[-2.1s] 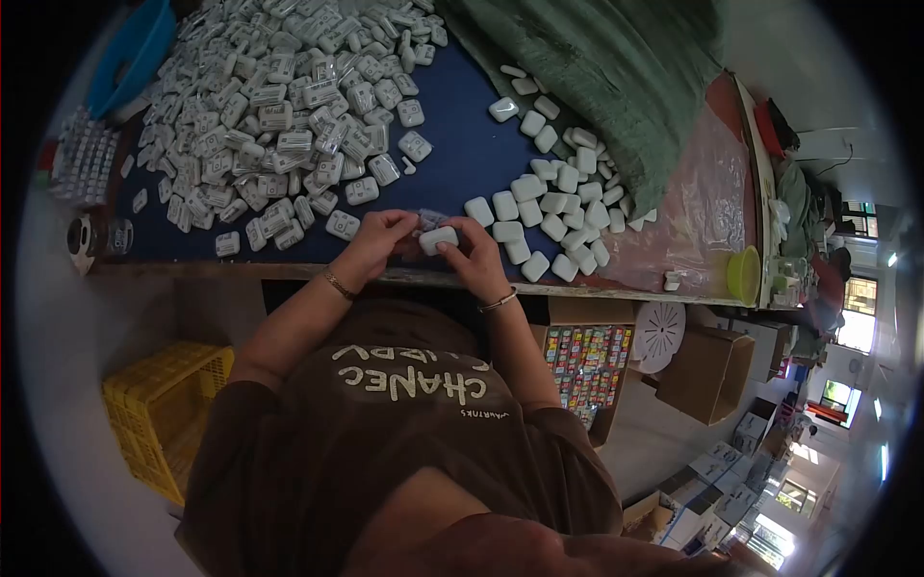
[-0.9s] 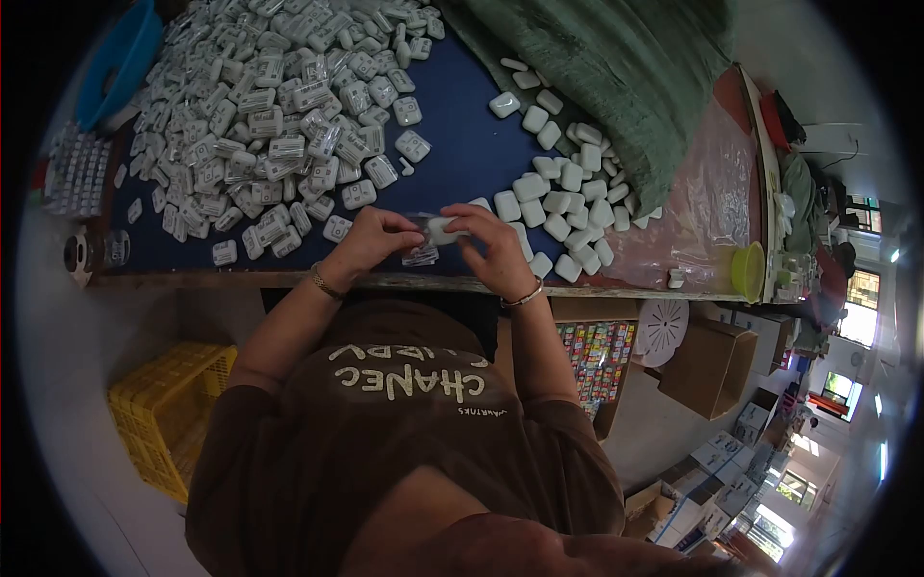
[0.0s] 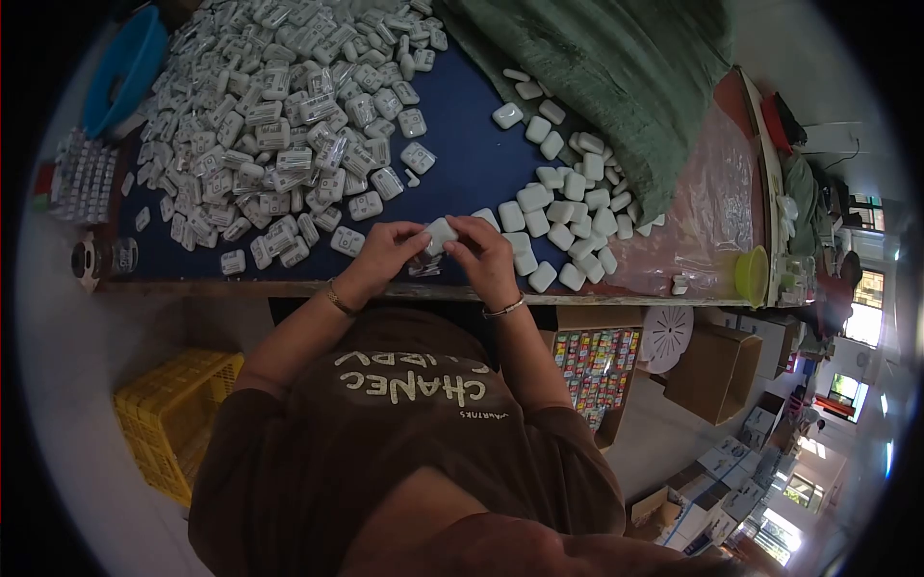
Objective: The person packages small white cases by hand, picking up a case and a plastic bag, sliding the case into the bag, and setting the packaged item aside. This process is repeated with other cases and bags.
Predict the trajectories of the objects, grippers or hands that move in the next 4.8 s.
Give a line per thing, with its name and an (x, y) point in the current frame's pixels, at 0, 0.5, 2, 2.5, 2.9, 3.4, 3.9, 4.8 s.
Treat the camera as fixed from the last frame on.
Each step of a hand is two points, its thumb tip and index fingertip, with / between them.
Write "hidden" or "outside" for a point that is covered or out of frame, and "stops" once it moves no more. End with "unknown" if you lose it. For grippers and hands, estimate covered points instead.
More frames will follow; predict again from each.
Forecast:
small white case: (485, 219) (485, 219) (485, 224) (462, 235) (435, 257) (454, 233) (445, 233) (422, 241)
left hand: (428, 239)/(435, 237) (427, 241)/(434, 241) (429, 263)/(423, 250) (431, 259)/(423, 255) (420, 235)/(423, 241) (414, 232)/(416, 232) (419, 245)/(418, 239) (423, 236)/(429, 240)
right hand: (448, 243)/(451, 220) (445, 244)/(445, 225) (493, 232)/(502, 218) (464, 242)/(472, 223) (438, 256)/(443, 238) (459, 236)/(464, 219) (454, 237)/(460, 216) (431, 247)/(430, 227)

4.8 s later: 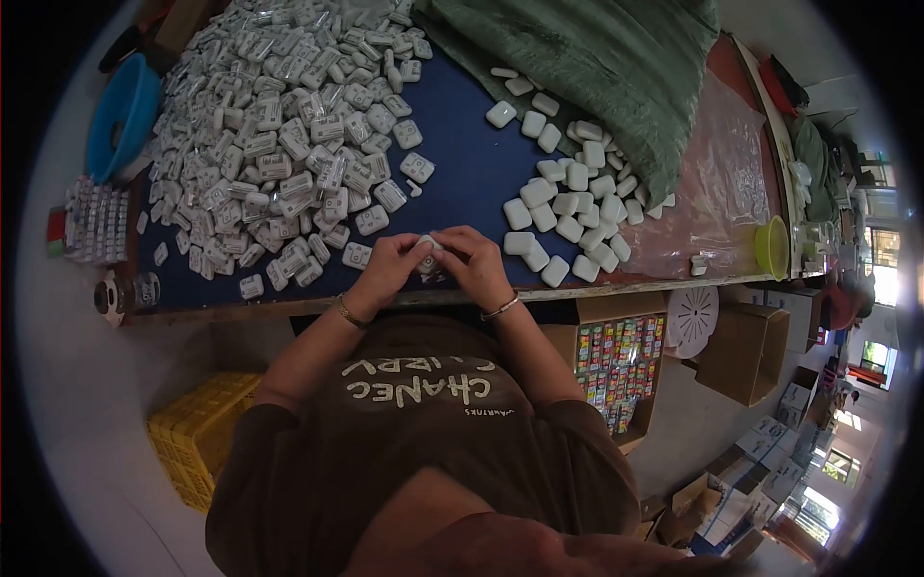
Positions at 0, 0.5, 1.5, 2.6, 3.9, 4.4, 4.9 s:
small white case: (518, 242) (498, 246) (451, 253) (457, 236) (433, 243) (384, 204) hidden
small clear plastic bag: hidden hidden (440, 241) (437, 243) (434, 248) (384, 205) hidden
left hand: (428, 244)/(435, 247) (422, 241)/(418, 225) (421, 240)/(428, 244) (425, 251)/(429, 247) (436, 242)/(441, 245) (391, 209)/(384, 188) (439, 271)/(428, 265)
right hand: (436, 254)/(433, 234) (493, 226)/(492, 212) (464, 263)/(463, 241) (461, 238)/(466, 214) (447, 244)/(448, 231) (456, 242)/(456, 227) (530, 253)/(541, 239)

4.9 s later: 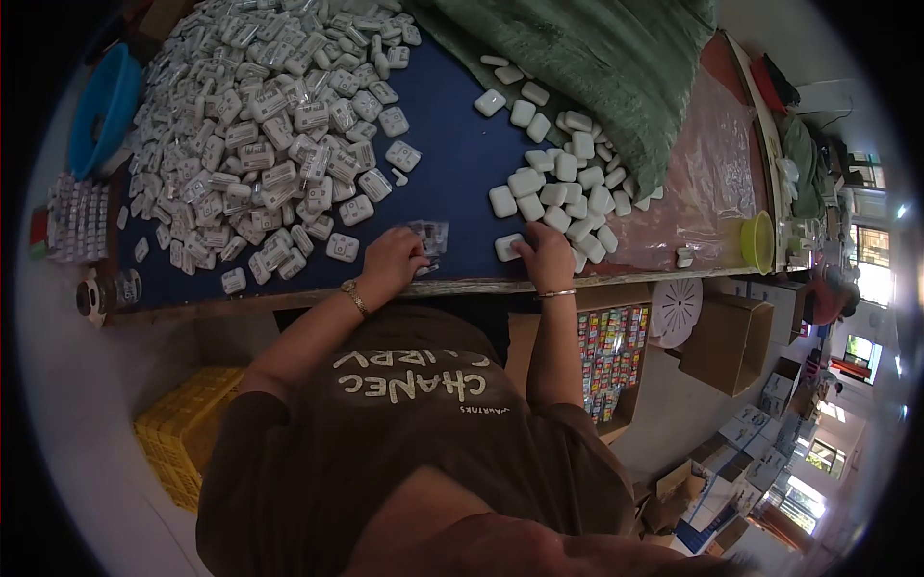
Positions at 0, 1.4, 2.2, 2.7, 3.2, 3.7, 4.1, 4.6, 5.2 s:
small white case: (510, 248) (457, 216) (442, 233) (421, 246) (332, 157) hidden hidden hidden hidden
small white case: (502, 201) (502, 201) (502, 201) (502, 201) (502, 201) (500, 200) (463, 223) (436, 239) (444, 226)
small clear plastic bag: (430, 238) (425, 233) (432, 236) (420, 247) (331, 157) hidden hidden hidden hidden
left hand: (425, 262)/(414, 256) (409, 237)/(412, 231) (419, 246)/(420, 233) (421, 237)/(429, 237) (355, 177)/(340, 148) (421, 251)/(412, 249) (405, 236)/(406, 240) (408, 231)/(416, 230) (414, 244)/(415, 237)
right hand: (517, 244)/(528, 230) (463, 221)/(472, 200) (450, 235)/(458, 216) (429, 250)/(428, 232) (455, 227)/(455, 212) (497, 213)/(510, 199) (468, 229)/(470, 212) (439, 244)/(442, 222) (452, 232)/(454, 204)

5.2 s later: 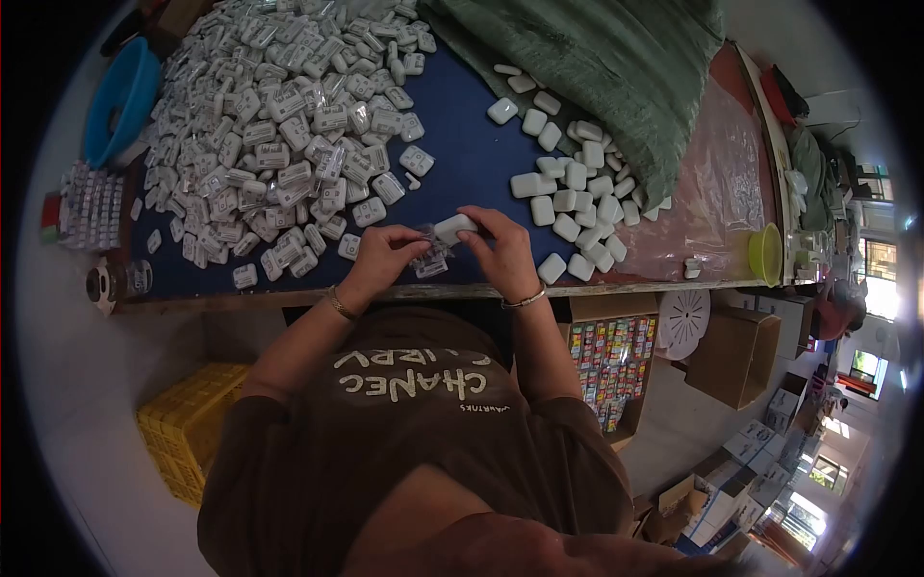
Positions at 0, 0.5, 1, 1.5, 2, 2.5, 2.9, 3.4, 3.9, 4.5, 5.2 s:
small white case: (455, 228) (442, 235) (443, 242) (433, 243) (432, 242) hidden hidden hidden hidden hidden hidden
small white case: (552, 268) (552, 268) (552, 268) (552, 268) (552, 268) (552, 268) (547, 269) (440, 253) (440, 257) (440, 249) (450, 217)
right hand: (463, 235)/(465, 209) (449, 239)/(456, 223) (449, 239)/(453, 225) (450, 239)/(451, 226) (444, 244)/(444, 224) (454, 258)/(455, 244) (543, 269)/(557, 257) (438, 263)/(439, 238) (440, 262)/(442, 244) (441, 250)/(442, 239) (462, 231)/(463, 204)

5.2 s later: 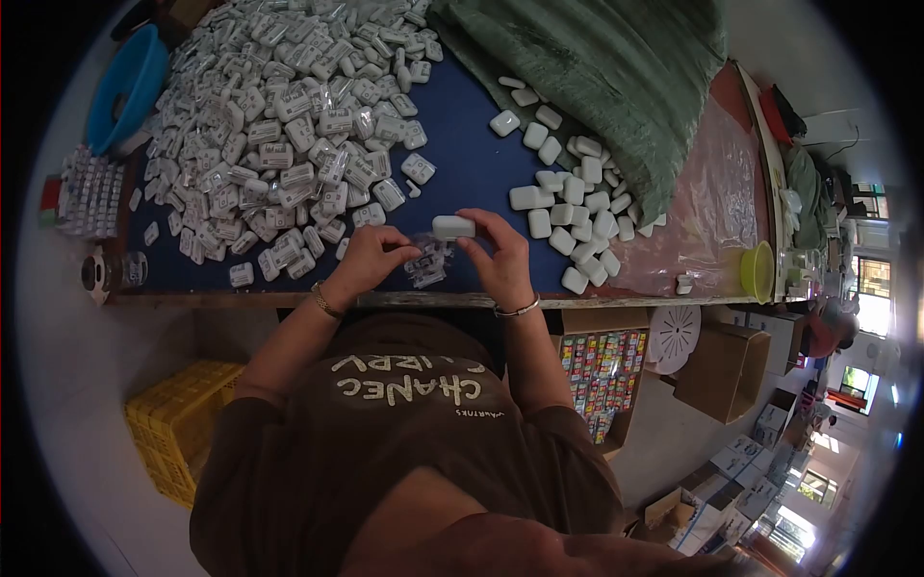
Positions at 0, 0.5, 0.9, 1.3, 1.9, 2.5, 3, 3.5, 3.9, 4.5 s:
small white case: (453, 226) (441, 241) (437, 244) (427, 251) hidden hidden hidden hidden hidden hidden
small white case: (524, 198) (524, 198) (524, 198) (524, 198) (524, 198) (522, 196) (449, 254) (442, 265) (435, 256) (454, 234)
small clear plastic bag: hidden hidden hidden hidden hidden (436, 250) (422, 251) (433, 246) (426, 235) (437, 241)
left hand: (417, 253)/(410, 252) (423, 252)/(424, 248) (433, 259)/(433, 257) (433, 254)/(438, 258) (345, 168)/(334, 146) (425, 255)/(419, 251) (417, 242)/(409, 235) (419, 249)/(420, 247) (420, 235)/(426, 241) (427, 251)/(426, 248)
right hand: (461, 241)/(464, 214) (452, 247)/(455, 223) (448, 246)/(450, 231) (440, 251)/(439, 235) (460, 242)/(458, 226) (525, 201)/(536, 180) (449, 259)/(449, 241) (447, 270)/(443, 251) (443, 262)/(439, 239) (462, 239)/(465, 217)

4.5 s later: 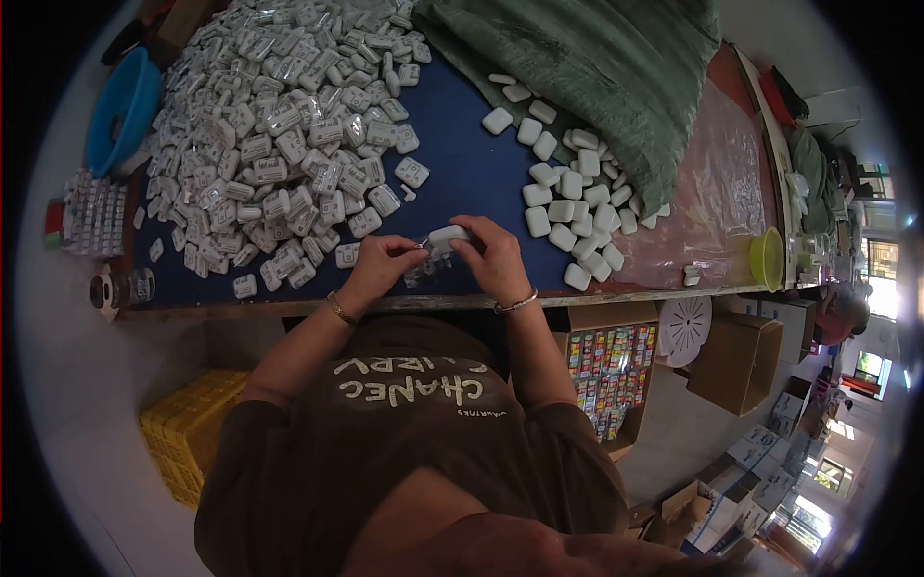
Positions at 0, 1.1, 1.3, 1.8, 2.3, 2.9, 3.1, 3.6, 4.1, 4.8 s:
small white case: (448, 237) (425, 253) (422, 252) hidden hidden hidden hidden hidden hidden hidden
small white case: (537, 221) (537, 221) (537, 221) (537, 221) (513, 221) (432, 249) (445, 240) (440, 239) (429, 245) (418, 256)
small clear plastic bag: hidden hidden hidden (433, 254) (430, 254) (418, 242) (421, 251) (428, 246) (428, 246) (418, 257)
left hand: (423, 255)/(422, 252) (426, 245)/(434, 248) (423, 252)/(430, 250) (426, 280)/(418, 270) (421, 267)/(416, 266) (405, 239)/(414, 238) (406, 244)/(410, 242) (416, 254)/(417, 246) (425, 255)/(429, 250) (423, 241)/(428, 245)
right hand: (456, 242)/(458, 220) (432, 264)/(427, 240) (436, 258)/(432, 233) (462, 248)/(461, 236) (511, 238)/(522, 214) (440, 256)/(443, 231) (454, 245)/(459, 223) (449, 242)/(449, 220) (438, 246)/(440, 230) (432, 251)/(428, 235)

